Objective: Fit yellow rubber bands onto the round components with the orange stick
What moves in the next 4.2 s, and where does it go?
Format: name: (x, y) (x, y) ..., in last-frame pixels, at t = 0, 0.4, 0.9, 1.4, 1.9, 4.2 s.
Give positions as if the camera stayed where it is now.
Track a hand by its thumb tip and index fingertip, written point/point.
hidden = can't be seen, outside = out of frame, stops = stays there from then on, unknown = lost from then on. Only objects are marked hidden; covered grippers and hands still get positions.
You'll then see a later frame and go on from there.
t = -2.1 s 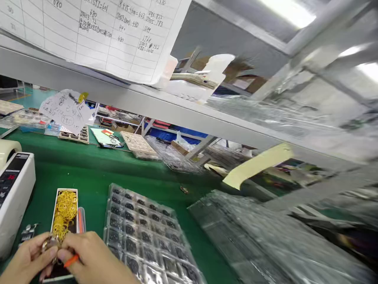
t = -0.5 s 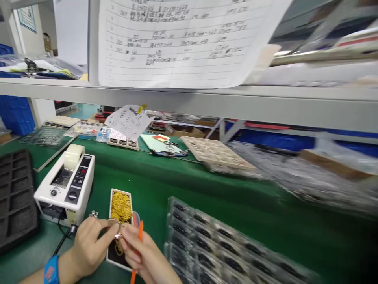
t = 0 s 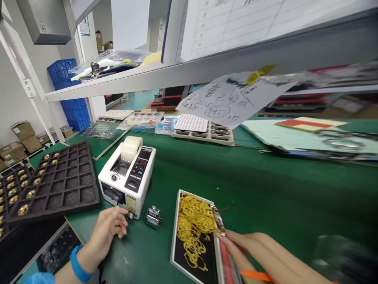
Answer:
orange stick: (245, 272) (257, 267) (273, 260) (270, 265) (267, 262) (283, 195)
rose-gold watch case: (198, 236) (205, 237) (215, 237) (218, 249) (218, 246) hidden
left hand: (123, 208)/(130, 215) (119, 196)/(117, 204) (170, 221)/(160, 234) (210, 246)/(201, 258) (203, 240)/(199, 257) unknown

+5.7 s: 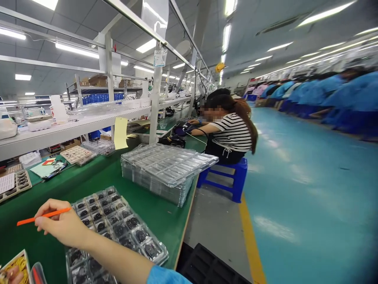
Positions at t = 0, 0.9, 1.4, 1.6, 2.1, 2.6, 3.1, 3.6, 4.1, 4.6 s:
orange stick: (44, 216) (30, 248) (42, 246) (51, 249) (44, 260) outside (39, 280) outside (60, 240) (43, 274)
rose-gold watch case: hidden hidden hidden outside outside outside outside (8, 276) outside outside
right hand: (33, 225)/(36, 223) (9, 266)/(26, 250) (19, 256)/(29, 257) (26, 258)/(32, 265) (25, 270)/(22, 281) outside (24, 280)/outside outside (42, 238)/(31, 246) (31, 271)/outside

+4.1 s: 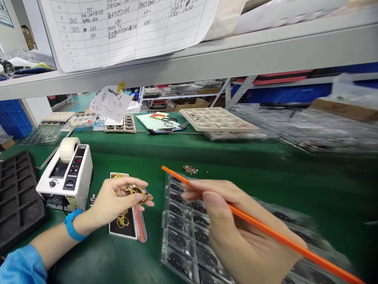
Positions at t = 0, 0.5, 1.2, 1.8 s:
orange stick: (260, 226) (195, 225) (158, 199) (137, 199)
rose-gold watch case: (136, 193) (131, 192) (139, 196) (107, 161)
left hand: (150, 198)/(147, 187) (144, 193)/(140, 188) (141, 205)/(149, 185) (114, 166)/(110, 150)
right hand: (200, 190)/(185, 188) (172, 206)/(154, 203) (148, 193)/(143, 197) (135, 200)/(141, 213)

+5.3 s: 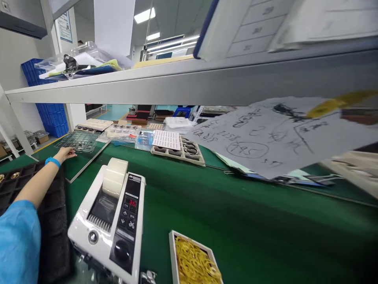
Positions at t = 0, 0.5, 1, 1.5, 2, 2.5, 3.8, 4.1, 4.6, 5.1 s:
rose-gold watch case: (73, 151) (65, 149) hidden outside outside outside outside outside outside outside
left hand: (74, 144)/(74, 147) (70, 151)/(74, 138) unknown

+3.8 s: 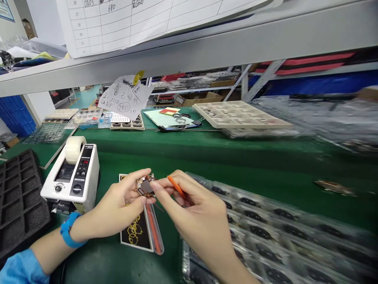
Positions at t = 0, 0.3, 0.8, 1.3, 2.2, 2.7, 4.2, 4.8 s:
orange stick: (178, 188) (168, 190) (169, 188) (166, 243) (177, 225) (175, 228) (182, 219) (183, 191)
rose-gold watch case: (146, 186) (145, 186) (139, 187) (134, 184) (141, 196) (141, 196) (136, 199) (137, 182)
dark round watch dial: (146, 187) (145, 187) (139, 187) hidden hidden hidden hidden (137, 181)
left hand: (147, 199)/(156, 171) (148, 196)/(157, 175) (152, 186)/(148, 177) (136, 186)/(137, 188) (143, 197)/(147, 191) (144, 199)/(147, 194) (146, 205)/(137, 202) (139, 181)/(142, 191)
right hand: (155, 181)/(156, 196) (155, 185)/(151, 194) (146, 182)/(146, 190) (146, 209)/(137, 210) (153, 197)/(146, 200) (150, 195)/(146, 199) (148, 196)/(163, 221) (151, 177)/(163, 202)

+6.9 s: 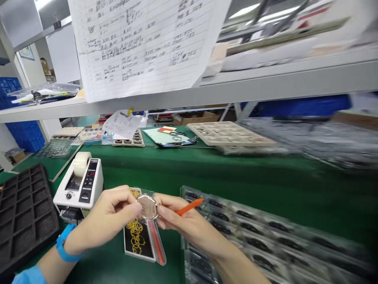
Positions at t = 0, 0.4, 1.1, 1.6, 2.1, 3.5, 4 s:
orange stick: (185, 209) (188, 211) (186, 211) (181, 214) (186, 217) (163, 172) (221, 206)
rose-gold watch case: (147, 207) (148, 209) (146, 206) (142, 202) (141, 215) (159, 180) (166, 178)
left hand: (141, 207)/(131, 222) (147, 214)/(142, 229) (144, 213)/(138, 226) (136, 203)/(126, 211) (159, 230)/(163, 218) unknown
right hand: (155, 203)/(160, 221) (160, 211)/(163, 226) (156, 209)/(163, 225) (151, 204)/(162, 221) (152, 217)/(151, 232) (158, 177)/(162, 175) (208, 201)/(221, 215)

